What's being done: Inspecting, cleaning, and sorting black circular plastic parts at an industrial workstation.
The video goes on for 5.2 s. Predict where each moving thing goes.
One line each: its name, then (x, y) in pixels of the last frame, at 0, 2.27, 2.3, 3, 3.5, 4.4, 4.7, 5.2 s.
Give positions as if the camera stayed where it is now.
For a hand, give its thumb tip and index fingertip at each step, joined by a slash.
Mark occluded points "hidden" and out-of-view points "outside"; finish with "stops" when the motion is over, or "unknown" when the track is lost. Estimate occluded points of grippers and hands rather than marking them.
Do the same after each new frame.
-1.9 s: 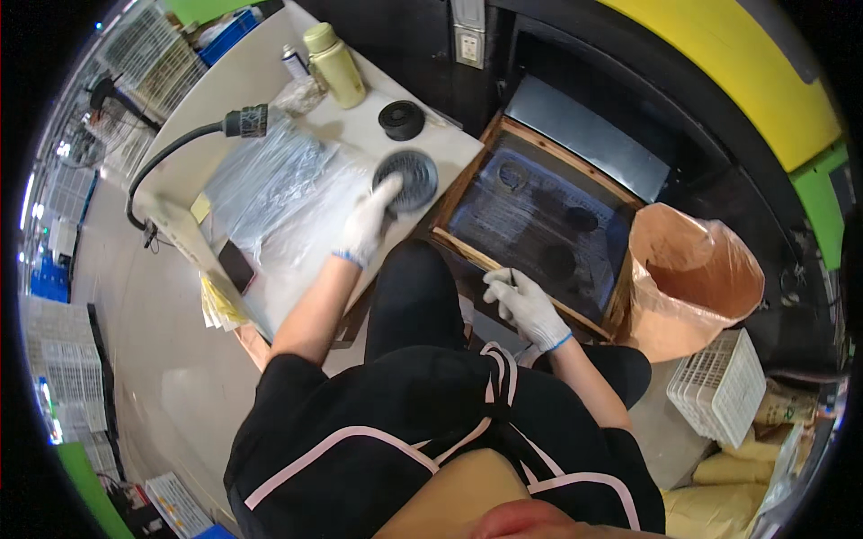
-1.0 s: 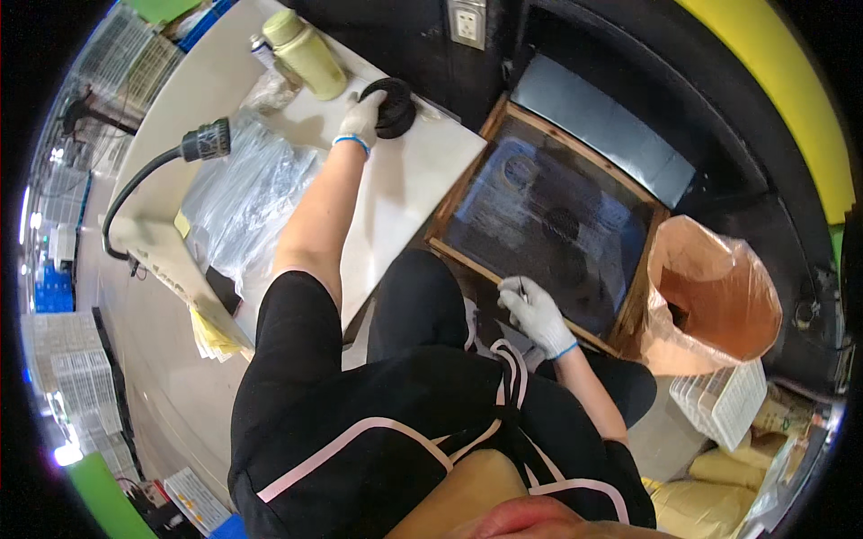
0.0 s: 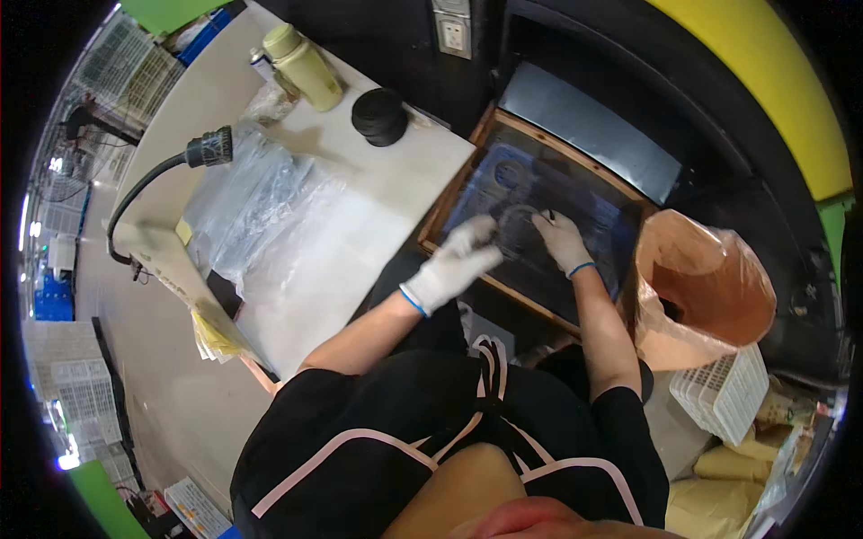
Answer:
black perforated plastic disc: (520, 232) (485, 341) (481, 348) (499, 355) (468, 364) (466, 405) (386, 227) (349, 230)
small pink-handled trimming knife: (552, 217) (542, 268) (539, 269) (582, 275) (552, 287) (589, 307) (601, 314) hidden
left hand: (495, 255)/(488, 225) (470, 250)/(485, 250) (466, 243)/(483, 250) (466, 303)/(481, 278) (465, 282)/(476, 269) (474, 315)/(481, 300) (362, 191)/(369, 186) (356, 218)/(347, 199)
right hand: (535, 219)/(537, 221) (525, 263)/(515, 253) (517, 266)/(502, 262) (548, 269)/(515, 261) (513, 285)/(504, 280) (507, 302)/(506, 292) (605, 287)/(578, 300) (556, 276)/(572, 263)

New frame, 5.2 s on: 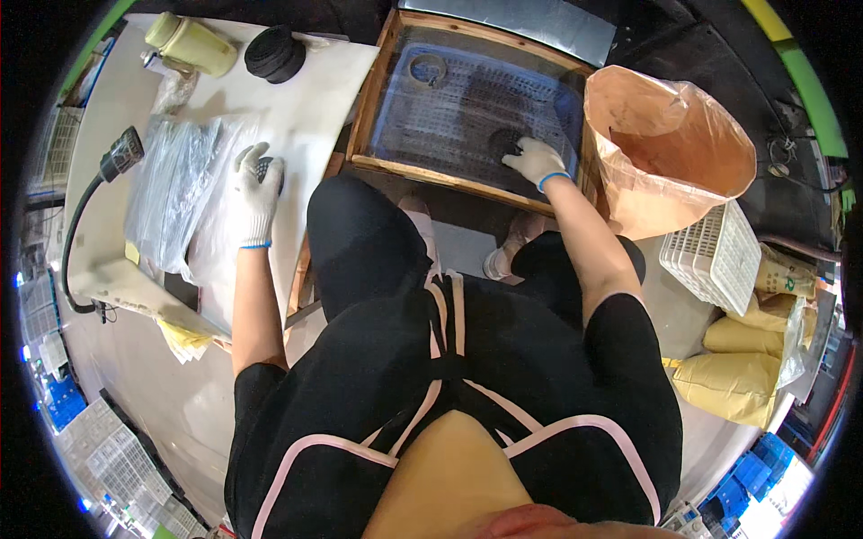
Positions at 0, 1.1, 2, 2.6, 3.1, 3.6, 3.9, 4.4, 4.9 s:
black perforated plastic disc: (268, 175) (257, 200) (257, 200) (257, 200) (257, 200) (257, 200) (257, 200) hidden hidden
black perforated plastic disc: (507, 146) (441, 200) (432, 212) (421, 210) (445, 158) (449, 199) (413, 185) (265, 172) (274, 170)
small pink-handled trimming knife: hidden (490, 141) (485, 147) (481, 151) (543, 137) (461, 270) (497, 145) (472, 248) (468, 244)
left hand: (275, 163)/(262, 147) (422, 124)/(438, 143) (394, 141)/(414, 151) (374, 133)/(403, 148) (390, 185)/(402, 156) (405, 234)/(422, 179) (346, 198)/(389, 143) (261, 168)/(242, 157) (281, 184)/(260, 157)
right hand: (504, 160)/(519, 144) (458, 148)/(435, 151) (467, 157)/(425, 169) (450, 154)/(432, 163) (504, 122)/(484, 132) (502, 137)/(450, 137) (464, 134)/(442, 143) (455, 215)/(448, 227) (452, 213)/(444, 223)

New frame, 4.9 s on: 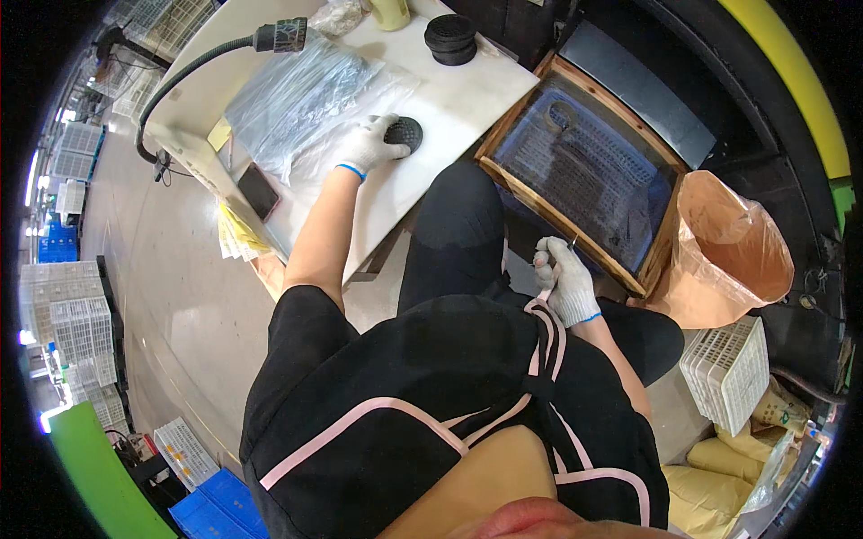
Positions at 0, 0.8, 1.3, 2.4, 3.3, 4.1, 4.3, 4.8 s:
black perforated plastic disc: (402, 135) (424, 146) (419, 178) (448, 176) (482, 185) (457, 36) (442, 32) (450, 30)
small pink-handled trimming knife: (557, 269) (570, 276) (564, 276) (530, 256) hidden hidden hidden (498, 89)
left hand: (405, 149)/(394, 118) (419, 161)/(423, 129) (411, 197)/(418, 155) (443, 156)/(454, 125) (474, 177)/(478, 156) (441, 19)/(429, 20) (407, 18)/(423, 29) (442, 25)/(450, 28)
right hand: (555, 239)/(544, 245) (570, 242)/(560, 248) (563, 241)/(551, 248) (526, 191)/(503, 193) (493, 196)/(497, 170) (493, 43)/(497, 47) (458, 29)/(472, 36) (472, 35)/(478, 50)

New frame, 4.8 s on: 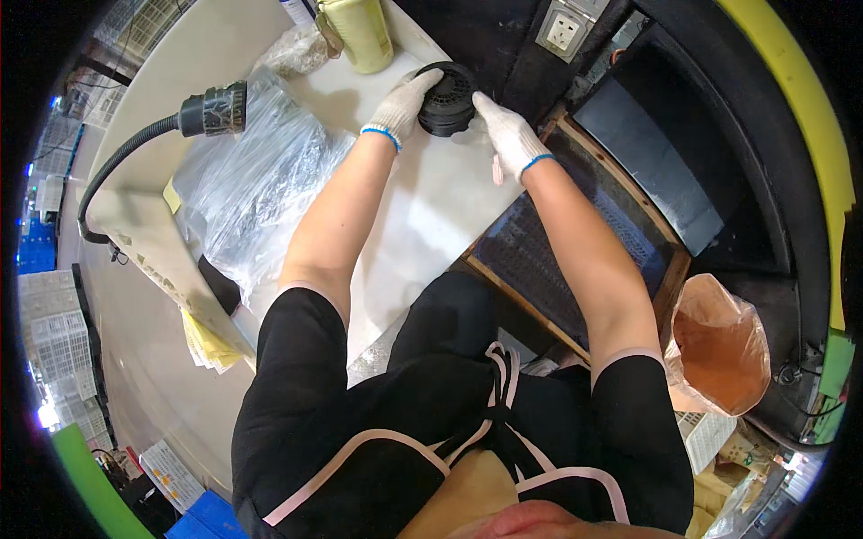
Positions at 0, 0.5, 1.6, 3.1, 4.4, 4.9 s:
small pink-handled trimming knife: (498, 168) (484, 144) hidden hidden hidden hidden
left hand: (435, 70)/(445, 71) (417, 63)/(427, 67) (401, 261)/(403, 239) (403, 256)/(403, 236) (400, 259)/(401, 238) (397, 261)/(397, 240)
right hand: (474, 97)/(477, 107) (447, 88)/(454, 113) (611, 324)/(616, 319) (581, 310)/(579, 314) (597, 304)/(599, 301) (594, 308)/(595, 303)

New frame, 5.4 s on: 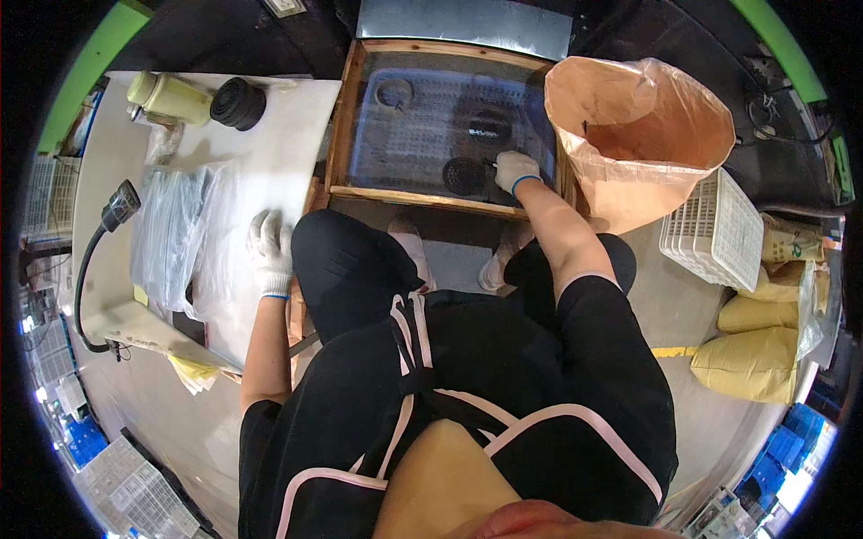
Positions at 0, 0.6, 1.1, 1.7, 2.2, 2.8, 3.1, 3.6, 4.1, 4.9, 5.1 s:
black perforated plastic disc: (464, 177) (464, 177) (464, 177) (464, 177) (460, 172) (426, 156) (397, 197) (387, 206) (401, 213) (384, 236) (393, 243)
small pink-handled trimming knife: hidden hidden hidden hidden hidden (476, 128) (489, 146) (466, 219) (482, 172) (498, 174) (462, 178)
thin black plastic sprue: (489, 164) (527, 89) hidden hidden hidden hidden hidden hidden hidden hidden hidden
left hand: (284, 228)/(274, 213) (281, 231)/(272, 215) (282, 230)/(271, 215) (282, 231)/(273, 216) (286, 229)/(276, 214) (288, 200)/(286, 188) (375, 188)/(387, 160) (368, 236)/(373, 207) (303, 215)/(363, 186) (334, 216)/(347, 192) (345, 221)/(359, 196)
right hand: (505, 171)/(505, 167) (505, 112)/(506, 115) (492, 200)/(486, 191) (557, 97)/(555, 75) (453, 185)/(471, 162) (445, 136)/(453, 145) (450, 154)/(447, 163) (443, 171)/(428, 203) (444, 185)/(431, 189) (463, 177)/(438, 187) (427, 190)/(421, 188)

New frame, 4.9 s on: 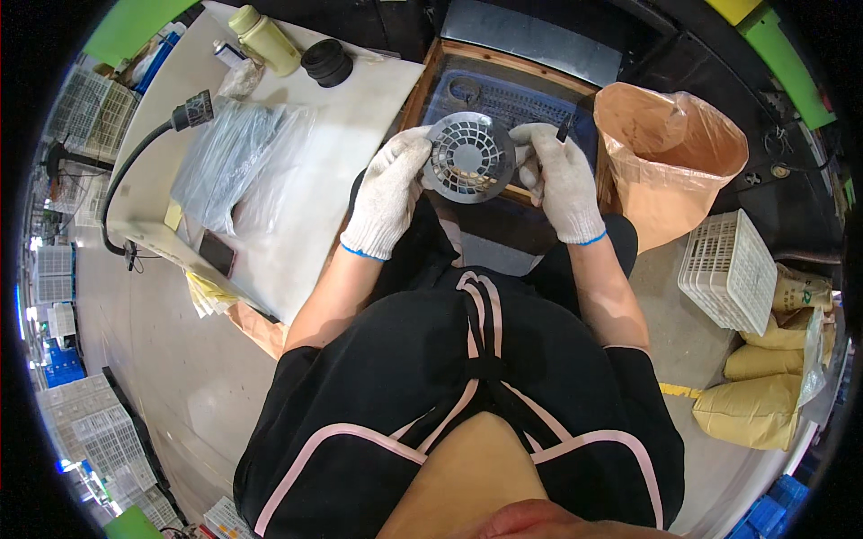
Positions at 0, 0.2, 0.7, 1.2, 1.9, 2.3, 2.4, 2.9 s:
black perforated plastic disc: (469, 156) (475, 163) (481, 209) (518, 203) (446, 183) (433, 167) (436, 168) (326, 167)
small pink-handled trimming knife: (561, 135) (534, 131) (521, 173) (579, 173) (475, 140) (452, 131) (462, 195) hidden
left hand: (422, 143)/(435, 131) (432, 148)/(444, 136) (459, 172)/(469, 177) (486, 169)/(492, 173) (425, 126)/(441, 140) (419, 128)/(428, 138) (421, 128)/(430, 143) (311, 167)/(298, 159)
right hand: (536, 129)/(511, 141) (508, 131)/(498, 138) (495, 182)/(487, 189) (541, 171)/(524, 179) (447, 142)/(442, 170) (436, 127)/(431, 150) (440, 131)/(429, 158) (518, 145)/(530, 136)

